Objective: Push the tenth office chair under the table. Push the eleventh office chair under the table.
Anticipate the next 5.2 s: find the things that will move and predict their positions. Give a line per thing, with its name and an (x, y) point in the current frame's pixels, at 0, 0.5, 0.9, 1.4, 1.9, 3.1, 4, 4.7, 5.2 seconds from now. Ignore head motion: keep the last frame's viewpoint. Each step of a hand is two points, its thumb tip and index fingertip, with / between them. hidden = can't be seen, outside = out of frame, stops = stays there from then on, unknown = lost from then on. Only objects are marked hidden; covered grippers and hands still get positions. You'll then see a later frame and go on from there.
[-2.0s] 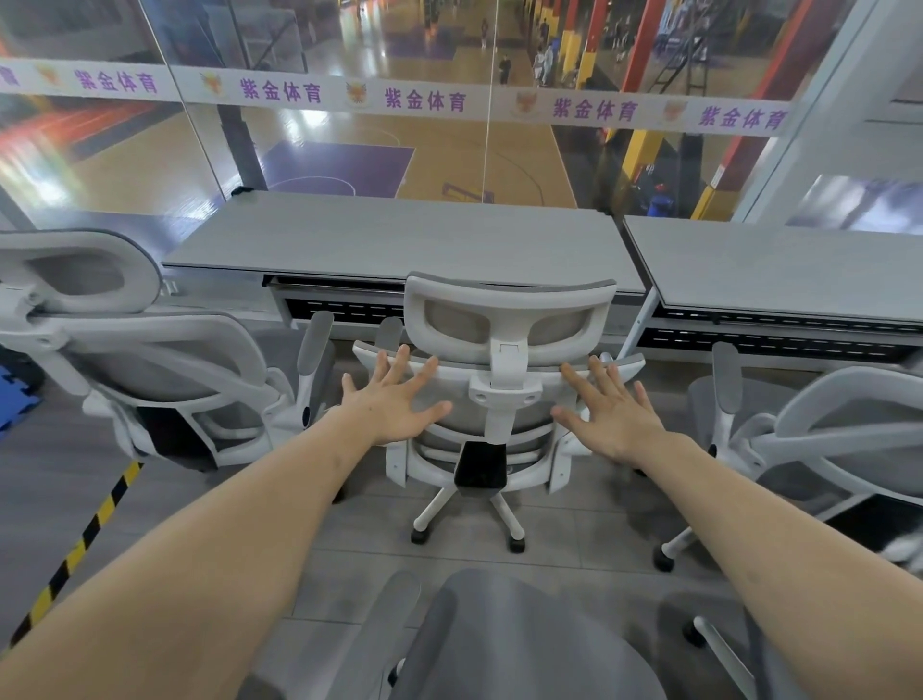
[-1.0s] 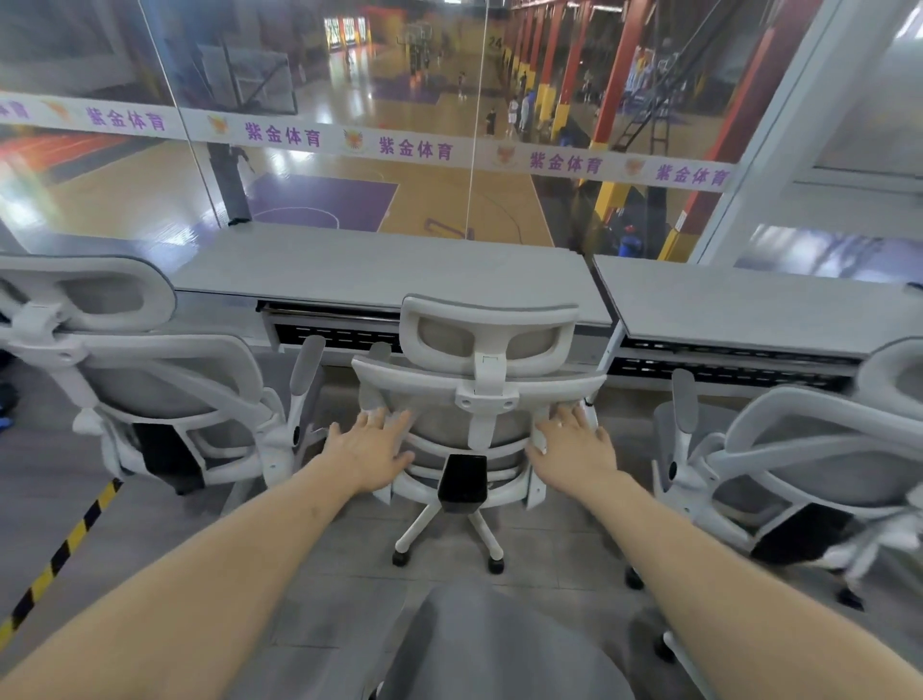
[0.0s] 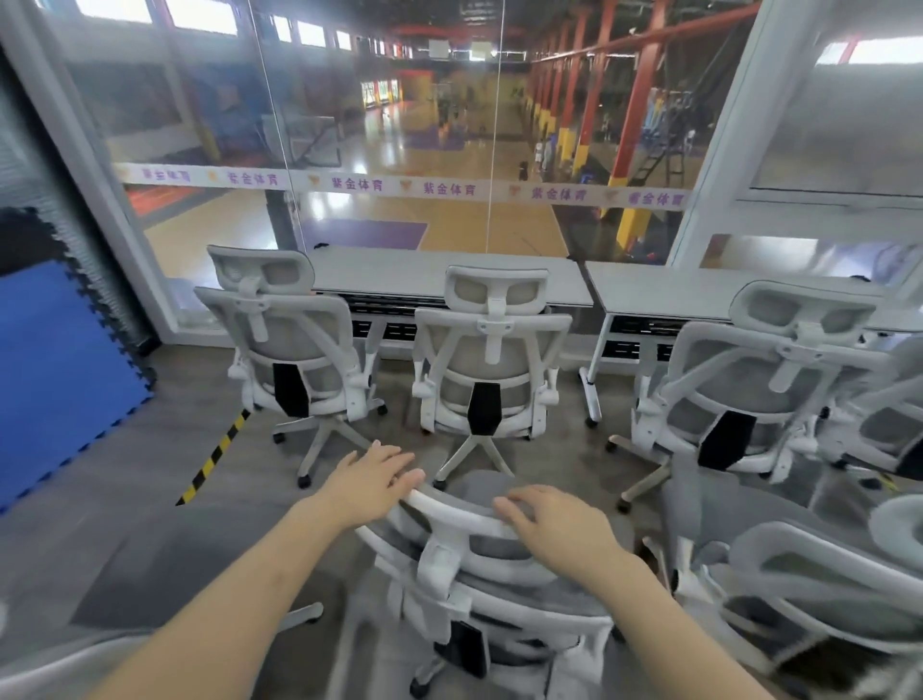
white mesh office chair: (483, 577) (468, 630) (466, 681) (470, 659) outside outside outside outside (384, 604)
left hand: (424, 467)/(410, 455) (439, 523)/(407, 479) (438, 565)/(405, 503) (404, 665)/(403, 609) outside/(383, 672) outside outside outside outside
right hand: (499, 500)/(505, 502) (529, 553)/(544, 526) (551, 593)/(591, 535) (556, 673)/(566, 614) outside/(559, 670) outside outside outside outside

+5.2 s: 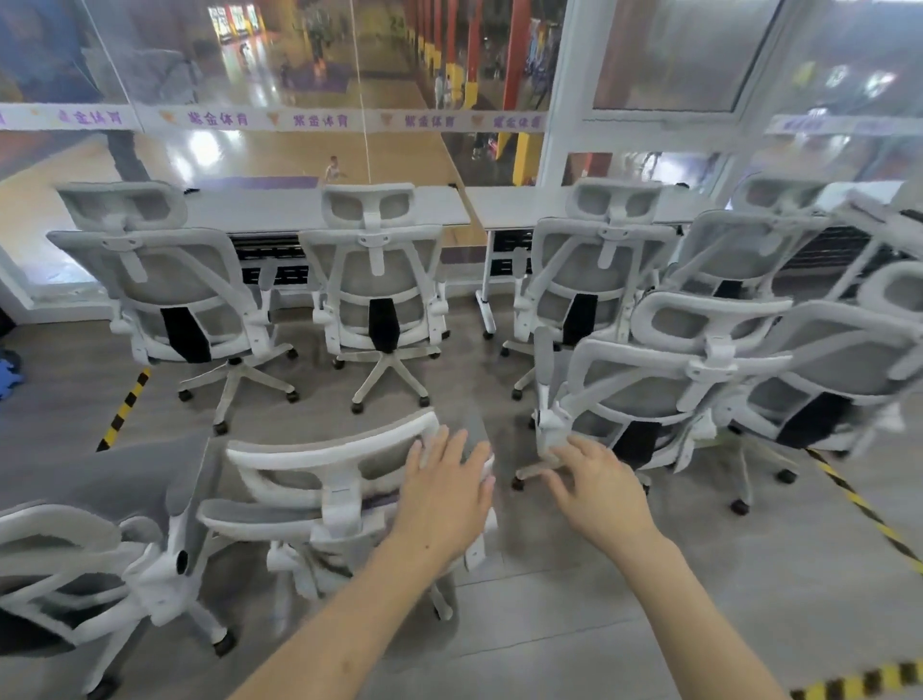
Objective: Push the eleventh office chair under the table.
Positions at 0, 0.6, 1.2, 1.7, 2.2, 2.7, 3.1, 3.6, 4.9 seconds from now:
white mesh office chair: (591, 277) (591, 277) (591, 277) (591, 277) (588, 271) (599, 276) (594, 271) (582, 258) (582, 251)
left hand: (490, 472)/(485, 436) (675, 325)/(653, 302) (664, 231)/(649, 219) (628, 225)/(615, 220) (590, 228)/(583, 216) (615, 238)/(602, 227) (614, 236)/(598, 225) (595, 226)/(581, 215) (587, 226)/(576, 211)
right hand: (547, 474)/(552, 456) (743, 327)/(738, 313) (714, 236)/(713, 229) (670, 224)/(663, 218) (640, 238)/(640, 218) (655, 240)/(650, 222) (648, 236)/(643, 220) (629, 226)/(626, 214) (624, 225)/(623, 209)

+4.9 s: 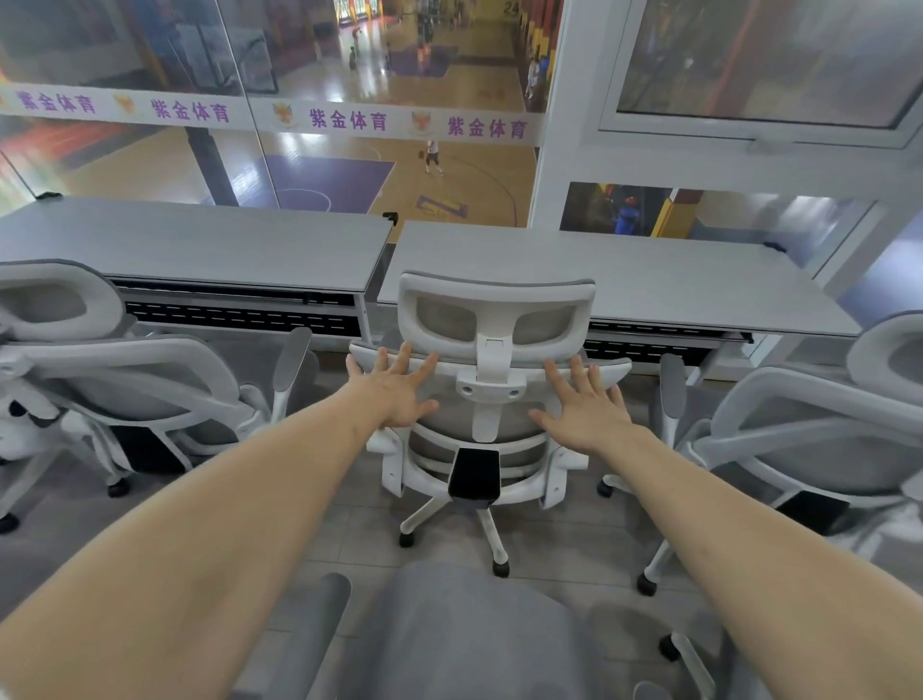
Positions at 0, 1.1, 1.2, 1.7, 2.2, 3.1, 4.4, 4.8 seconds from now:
white mesh office chair: (483, 407) (480, 431) stops
white mesh office chair: (476, 649) (476, 649) (476, 649) outside outside outside hidden hidden
left hand: (437, 401)/(434, 354) outside outside unknown
right hand: (533, 408)/(549, 360) outside outside unknown

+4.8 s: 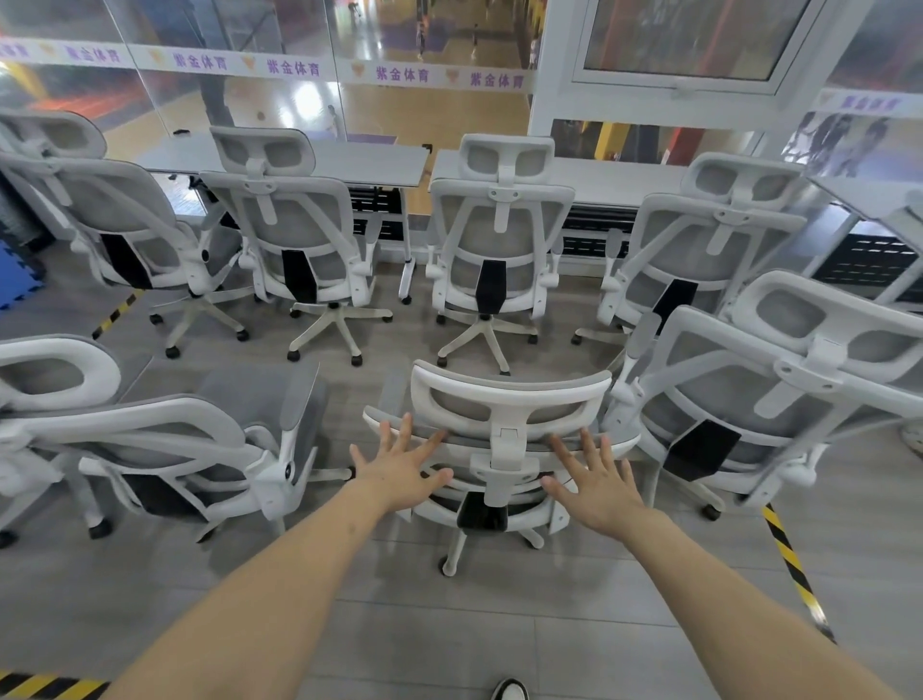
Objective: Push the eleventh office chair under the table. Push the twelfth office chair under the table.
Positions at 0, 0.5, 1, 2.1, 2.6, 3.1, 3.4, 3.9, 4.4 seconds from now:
left hand: (452, 470)/(444, 430) (450, 463)/(442, 421) (449, 466)/(441, 424) (451, 472)/(442, 426) (549, 499)/(538, 476) (802, 406)/(788, 368) (852, 341)/(826, 311) (804, 229)/(789, 212) (749, 203)/(737, 194)
right hand: (545, 476)/(553, 434) (541, 465)/(549, 424) (539, 465)/(549, 426) (543, 474)/(551, 429) (647, 503)/(647, 490) (888, 453)/(890, 435) outside (874, 249)/(872, 239) (804, 220)/(803, 221)

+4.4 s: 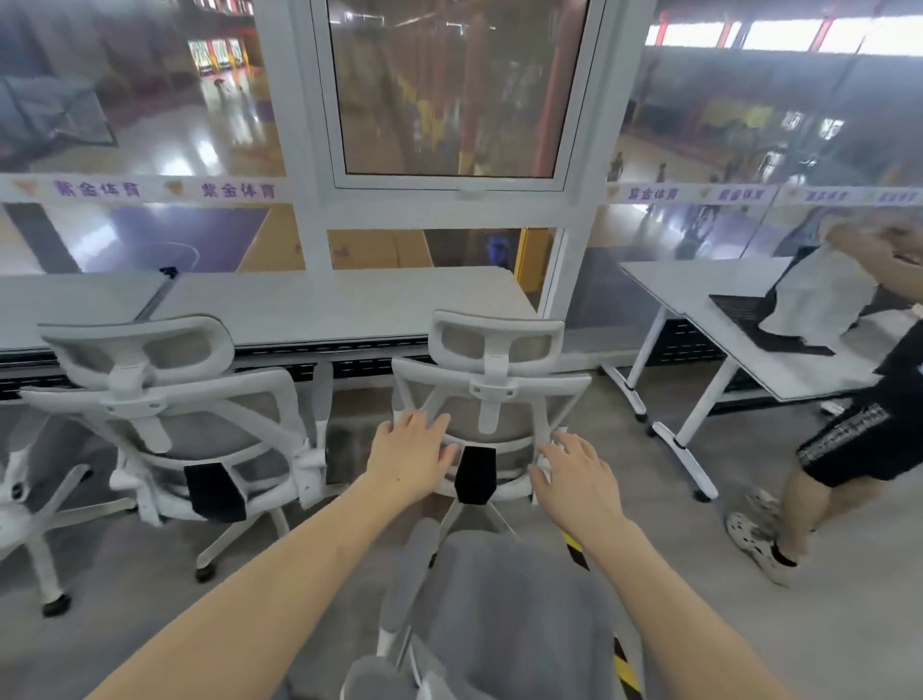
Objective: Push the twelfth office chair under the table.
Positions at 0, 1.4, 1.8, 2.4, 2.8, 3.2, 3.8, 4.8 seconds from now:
white mesh office chair: (483, 419) (499, 430) (486, 421) (469, 405) (467, 404) (469, 404) (470, 402) (473, 421)
white mesh office chair: (498, 628) (498, 628) (498, 628) (498, 628) (498, 628) (498, 628) (498, 628) outside
left hand: (450, 444)/(443, 417) (487, 422)/(480, 386) (474, 413)/(467, 377) (455, 392)/(446, 361) (454, 392)/(444, 360) (456, 391)/(446, 359) (459, 391)/(449, 379) outside
right hand: (536, 466)/(541, 456) (554, 413)/(551, 380) (539, 399)/(536, 369) (514, 380)/(515, 352) (512, 381)/(513, 353) (514, 380)/(515, 353) (530, 390)/(530, 387) outside

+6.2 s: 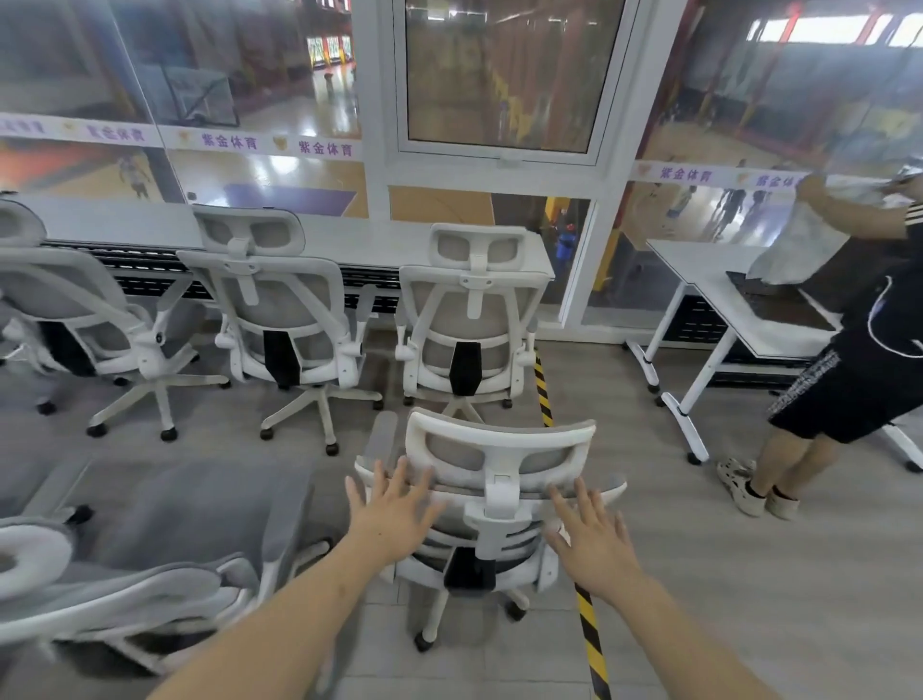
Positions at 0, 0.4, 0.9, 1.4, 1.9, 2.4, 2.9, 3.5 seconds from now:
white mesh office chair: (483, 517) (483, 523) (482, 556) (488, 603) stops
left hand: (439, 496)/(426, 459) (440, 517)/(434, 480) (437, 589)/(429, 539) (433, 689)/(420, 616) outside/(423, 624) (441, 685)/(422, 608) (432, 686)/(416, 609) outside/(411, 631)
right hand: (549, 524)/(555, 482) (545, 538)/(548, 490) (549, 601)/(555, 543) (561, 699)/(567, 623) (568, 698)/(570, 621) (563, 682)/(566, 607) (557, 683)/(563, 610) outside/(564, 628)

